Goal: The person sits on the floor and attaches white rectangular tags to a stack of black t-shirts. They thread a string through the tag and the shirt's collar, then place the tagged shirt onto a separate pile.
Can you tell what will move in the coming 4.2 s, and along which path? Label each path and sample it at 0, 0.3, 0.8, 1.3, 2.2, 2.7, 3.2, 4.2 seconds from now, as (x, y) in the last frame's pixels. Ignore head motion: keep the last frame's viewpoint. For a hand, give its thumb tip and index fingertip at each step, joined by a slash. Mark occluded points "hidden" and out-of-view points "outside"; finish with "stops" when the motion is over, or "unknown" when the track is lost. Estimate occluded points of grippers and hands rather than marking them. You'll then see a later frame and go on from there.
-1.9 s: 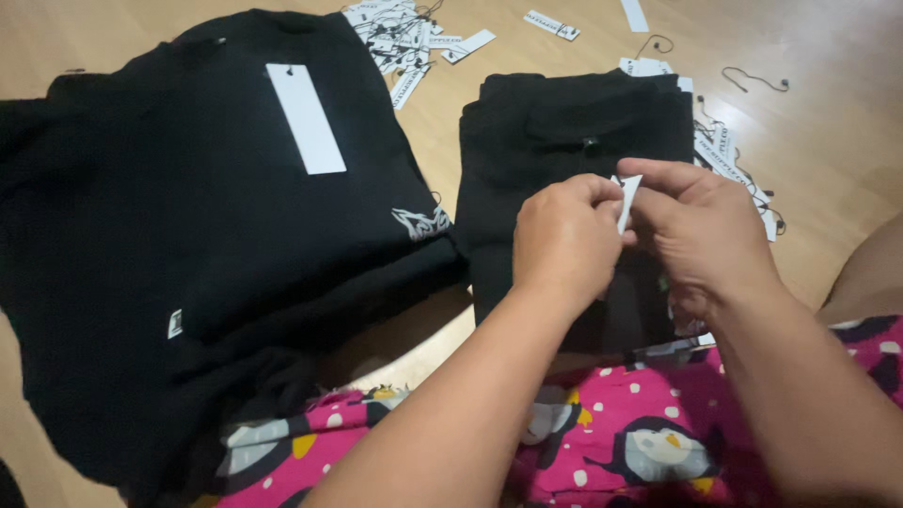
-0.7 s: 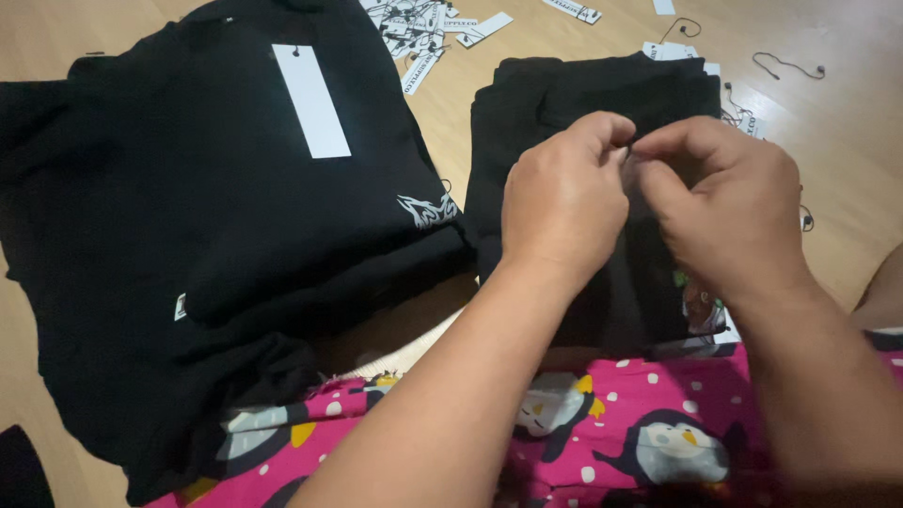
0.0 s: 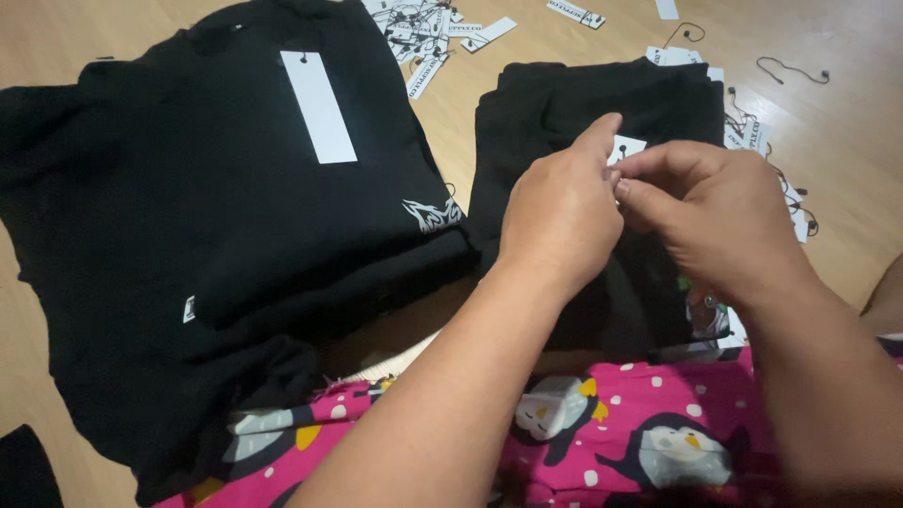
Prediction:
white hang tag with black string: (621, 164) (623, 163) (613, 183) (611, 182) (621, 156) (617, 164) (618, 162) (600, 183)
left hand: (606, 177)/(615, 119) (611, 176)/(619, 128) (611, 167)/(616, 171) (603, 160)/(607, 172) (594, 132)/(617, 144) (596, 115)/(610, 130) (600, 153)/(611, 136) (589, 91)/(604, 117)
right hand: (626, 185)/(615, 182) (638, 190)/(623, 189) (636, 166)/(625, 164) (625, 161)/(616, 155) (632, 120)/(637, 105) (630, 124)/(655, 94) (624, 127)/(648, 100) (615, 114)/(640, 96)

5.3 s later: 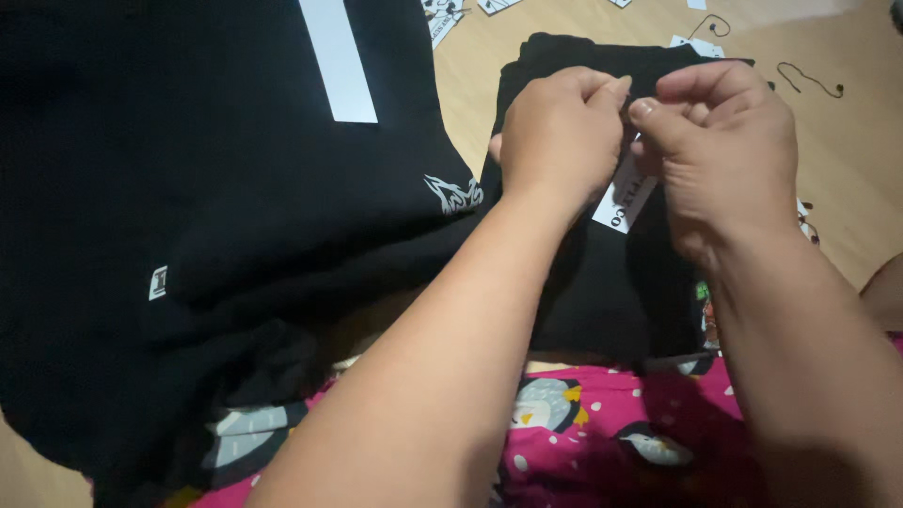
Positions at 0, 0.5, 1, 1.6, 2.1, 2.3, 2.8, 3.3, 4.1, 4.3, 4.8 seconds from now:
white hang tag with black string: (631, 183) (627, 186) (628, 191) (628, 178) (644, 160) (643, 159) (656, 142) (637, 155) (675, 210) stops
left hand: (617, 79)/(629, 106) (617, 82)/(627, 103) (617, 118)/(632, 135) (614, 133)/(622, 165) (675, 126)/(653, 144) (681, 119)/(650, 150) (663, 116)/(652, 176) (616, 166)/(627, 174) (553, 191)/(551, 199) (561, 200)/(526, 187) (571, 203)/(498, 176)
right hand: (634, 102)/(663, 91) (626, 105)/(656, 95) (633, 124)/(653, 109) (644, 151)/(649, 103) (655, 163)/(649, 138) (656, 161)/(647, 135) (662, 147)/(652, 128) (645, 179)/(642, 142) (692, 175)/(716, 138) (684, 173)/(727, 140) (683, 173)/(773, 154)

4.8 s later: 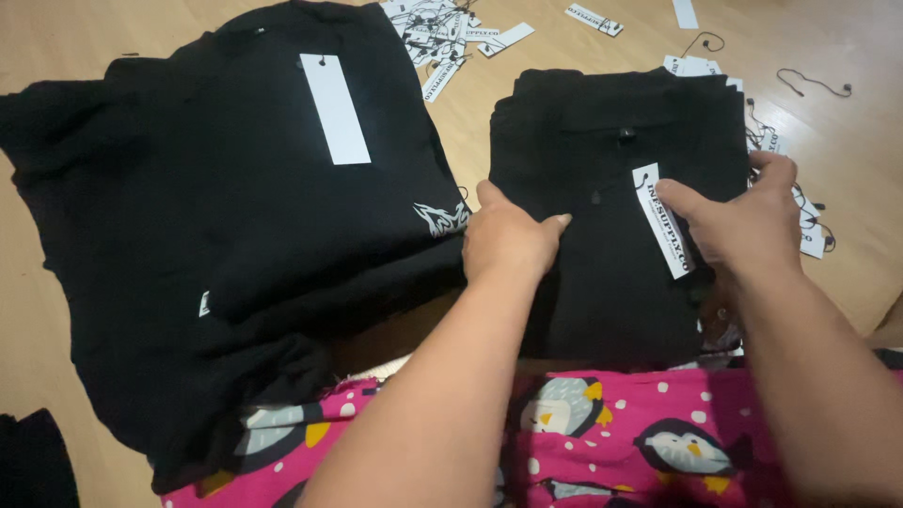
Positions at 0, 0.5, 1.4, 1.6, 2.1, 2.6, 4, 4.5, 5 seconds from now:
white hang tag with black string: (663, 220) (679, 228) (458, 135) (372, 107) (338, 129) (333, 144) stops
black t-shirt with red and green alien print: (618, 230) (624, 251) (429, 170) (353, 151) (322, 178) (326, 176) (290, 186) stops
left hand: (562, 220)/(494, 200) (574, 207)/(555, 227) (258, 105)/(206, 115) (150, 99)/(135, 107) (161, 140)/(131, 162) (226, 131)/(139, 108) (416, 127)/(296, 45) (646, 223)/(625, 172) (727, 179)/(695, 146)
right hand: (665, 186)/(754, 162) (704, 184)/(719, 195) (498, 61)/(507, 57) (420, 27)/(428, 11) (374, 46)/(397, 36) (364, 87)/(388, 12) (409, 160)/(415, 107) (599, 228)/(604, 158) (689, 189)/(693, 147)

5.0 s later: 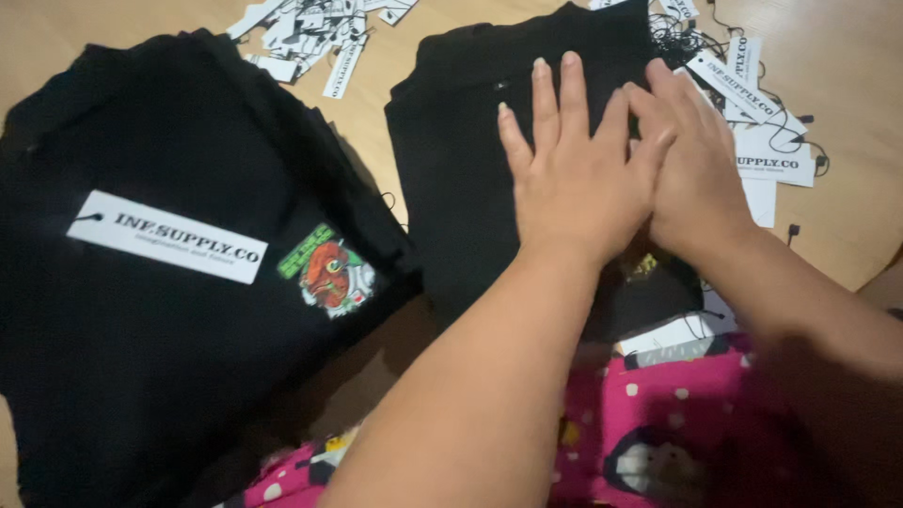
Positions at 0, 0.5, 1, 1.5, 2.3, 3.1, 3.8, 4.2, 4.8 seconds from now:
white hang tag with black string: hidden hidden hidden hidden (688, 158) (644, 153) (585, 215) (569, 228) (569, 265)
left hand: (664, 132)/(628, 92) (656, 190)/(662, 121) (653, 172)/(647, 159) (661, 189)/(648, 158) (640, 153)/(636, 152) (603, 119)/(618, 110) (547, 159)/(550, 152) (523, 180)/(522, 164) (607, 168)/(625, 150)
right hand: (632, 144)/(630, 89) (673, 157)/(667, 119) (685, 189)/(669, 186) (724, 148)/(707, 123) (658, 136)/(637, 123) (631, 158)/(624, 107) (648, 101)/(639, 110) (641, 128)/(636, 130) (591, 165)/(581, 157)

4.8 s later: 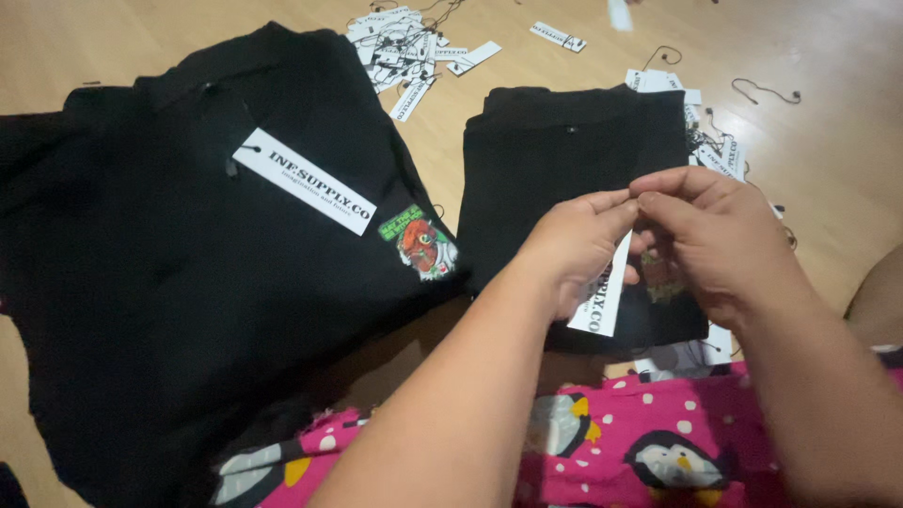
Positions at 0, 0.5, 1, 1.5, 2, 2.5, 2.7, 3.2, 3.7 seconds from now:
white hang tag with black string: (604, 279) (543, 290) (539, 298) (574, 300) (587, 298) (609, 239) (611, 246) (612, 246) (626, 275)
left hand: (647, 203)/(656, 195) (571, 206)/(578, 218) (555, 218)/(563, 239) (585, 228)/(592, 239) (573, 228)/(587, 224) (587, 188)/(593, 198) (590, 200)/(597, 201) (597, 193)/(604, 204) (608, 217)/(619, 231)
right hand: (639, 196)/(631, 189) (702, 138)/(701, 122) (661, 209)/(660, 171) (586, 239)/(576, 222) (600, 224)/(591, 221) (623, 209)/(613, 217) (616, 221)/(599, 220) (619, 215)/(609, 211) (637, 232)/(624, 239)

